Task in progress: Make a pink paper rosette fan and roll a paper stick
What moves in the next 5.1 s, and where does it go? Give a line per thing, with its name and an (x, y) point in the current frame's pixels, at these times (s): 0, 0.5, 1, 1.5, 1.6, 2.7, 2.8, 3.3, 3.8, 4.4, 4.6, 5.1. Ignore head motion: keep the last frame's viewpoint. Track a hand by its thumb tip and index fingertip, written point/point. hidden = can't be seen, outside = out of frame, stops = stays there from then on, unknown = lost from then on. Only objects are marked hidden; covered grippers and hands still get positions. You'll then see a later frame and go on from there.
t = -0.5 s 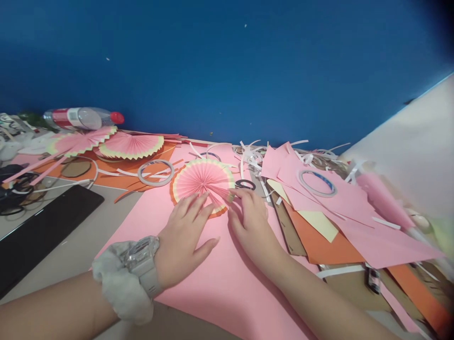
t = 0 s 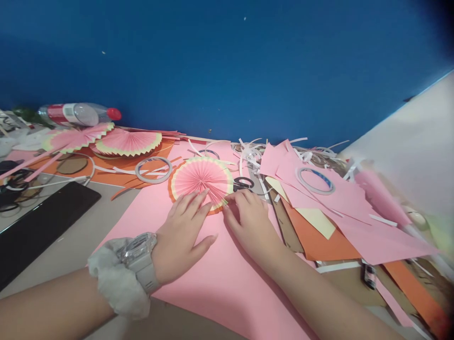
pink paper rosette with orange and yellow rim: (201, 185) (202, 185) (199, 183) (207, 160) (194, 167) (193, 169) (191, 166) (204, 157) (202, 185) (197, 177) (198, 176) (199, 171)
left hand: (213, 232)/(214, 206) (214, 234)/(215, 206) (214, 238)/(228, 217) (223, 230)/(227, 224) (222, 231)/(225, 231) (215, 217)/(216, 210) (218, 222)/(222, 211) (212, 207)/(216, 194) (197, 191)/(196, 174) (209, 205)/(222, 201) (211, 208)/(220, 203) (213, 210)/(217, 202)
right hand: (227, 206)/(226, 203) (226, 206)/(225, 205) (231, 201)/(229, 209) (242, 200)/(244, 206) (242, 203)/(243, 208) (230, 208)/(229, 213) (233, 206)/(233, 213) (237, 205)/(240, 211) (226, 213)/(229, 220) (217, 215)/(224, 219) (221, 215)/(224, 224) (222, 209)/(230, 215)

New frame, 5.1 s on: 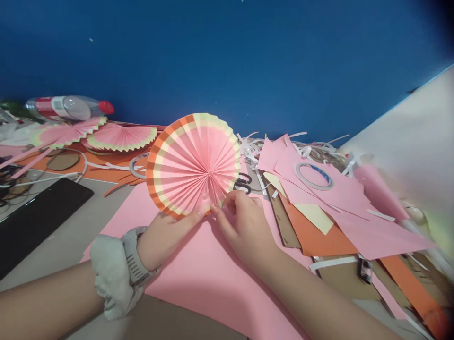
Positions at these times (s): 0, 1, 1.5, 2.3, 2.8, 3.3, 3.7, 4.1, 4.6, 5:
pink paper rosette with orange and yellow rim: (194, 166) (199, 172) (205, 162) (204, 168) (200, 169) (186, 170) (184, 173) (180, 178) (180, 182) (182, 183)
left hand: (208, 206)/(213, 198) (212, 211)/(214, 206) (215, 214)/(222, 206) (212, 210)/(217, 202) (209, 207)/(214, 199) (223, 229)/(231, 209) (230, 242)/(235, 201) (226, 244)/(235, 208) (228, 254)/(226, 207) (220, 275)/(227, 232)
right hand: (218, 206)/(226, 212) (217, 211)/(223, 225) (217, 207)/(221, 218) (215, 209)/(221, 218) (216, 208)/(218, 216) (221, 199)/(223, 195) (221, 199)/(222, 199) (218, 202)/(220, 196) (222, 200)/(223, 201) (223, 200)/(224, 195)

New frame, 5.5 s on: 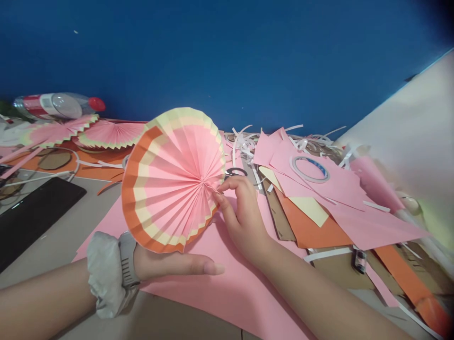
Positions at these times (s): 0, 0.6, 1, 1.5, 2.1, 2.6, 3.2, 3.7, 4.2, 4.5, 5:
pink paper rosette with orange and yellow rim: (175, 180) (185, 176) (194, 167) (188, 178) (203, 189) (201, 188) (199, 184) (194, 180) stops
left hand: (215, 257)/(218, 212) (219, 238)/(221, 211) (219, 237)/(223, 210) unknown
right hand: (220, 193)/(219, 193) (228, 190)/(226, 189) (228, 189)/(227, 189) (233, 182)/(236, 164) (220, 196)/(232, 164) (211, 205)/(210, 197) (216, 208)/(210, 200) (208, 209)/(203, 203) (215, 205)/(217, 195) (217, 203)/(215, 201) (211, 211)/(205, 205)

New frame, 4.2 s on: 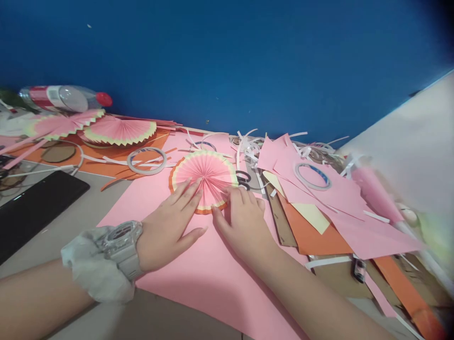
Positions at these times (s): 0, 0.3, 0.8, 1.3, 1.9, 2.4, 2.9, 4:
pink paper rosette with orange and yellow rim: (203, 181) (204, 182) (202, 181) (200, 180) (196, 188) (205, 194) (202, 194) (194, 195)
left hand: (205, 226)/(204, 190) (210, 237)/(206, 194) (207, 230)/(204, 191) (205, 224)/(203, 187) (185, 212)/(205, 188) (189, 222)/(216, 196) (201, 224)/(210, 191) (206, 221)/(203, 191)
right hand: (219, 207)/(221, 197) (221, 205)/(219, 203) (215, 213)/(209, 206) (214, 209)/(213, 196) (207, 224)/(201, 209) (214, 216)/(211, 200) (210, 225)/(209, 200) (217, 210)/(218, 197)

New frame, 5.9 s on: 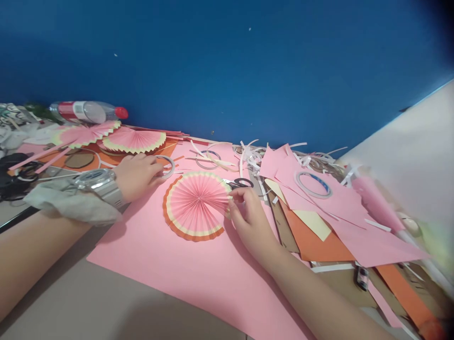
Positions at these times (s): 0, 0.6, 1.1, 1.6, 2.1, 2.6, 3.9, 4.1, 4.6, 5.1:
thin roll of white tape: (159, 168) (198, 166) (186, 169) (188, 173) (190, 174) (190, 175) (189, 177) (187, 173) (187, 174) (191, 177)
white paper strip: hidden (223, 209) (220, 195) (222, 182) (225, 170) hidden hidden hidden hidden hidden
thin orange paper strip: hidden hidden hidden hidden hidden hidden (219, 207) (228, 184) (224, 178) (224, 178)
left hand: (169, 178)/(163, 179) (176, 159)/(192, 177) (159, 162)/(175, 171) (163, 165)/(176, 176) (166, 165)/(178, 177) (165, 166)/(178, 178) (162, 166)/(176, 176) (162, 162)/(173, 173) (165, 162)/(173, 174) (168, 167)/(177, 180)
right hand: (232, 202)/(228, 198) (231, 202)/(228, 199) (226, 207)/(228, 207) (223, 206)/(226, 212) (242, 190)/(237, 191) (246, 197)/(273, 168) (227, 207)/(223, 210) (247, 190)/(245, 191) (270, 176)/(271, 176) (271, 176)/(271, 186)

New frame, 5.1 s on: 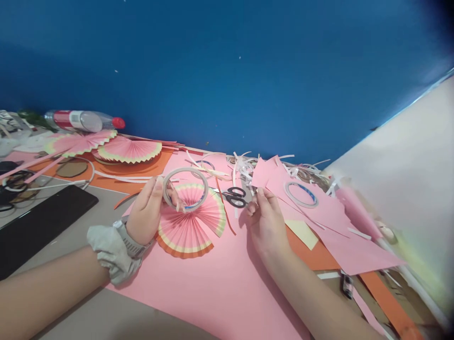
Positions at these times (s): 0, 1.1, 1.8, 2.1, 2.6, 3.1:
thin roll of white tape: (186, 190) (184, 202) (178, 203) (177, 202) (200, 226) (192, 213)
left hand: (164, 179)/(172, 191) (196, 223)/(200, 218) (192, 219)/(197, 219) (192, 219)/(195, 216) (205, 254)/(216, 251) (201, 235)/(202, 237)
right hand: (262, 187)/(262, 198) (207, 249)/(197, 216) (203, 255)/(196, 214) (203, 256)/(194, 216) (202, 256)/(217, 249) (219, 240)/(216, 250)

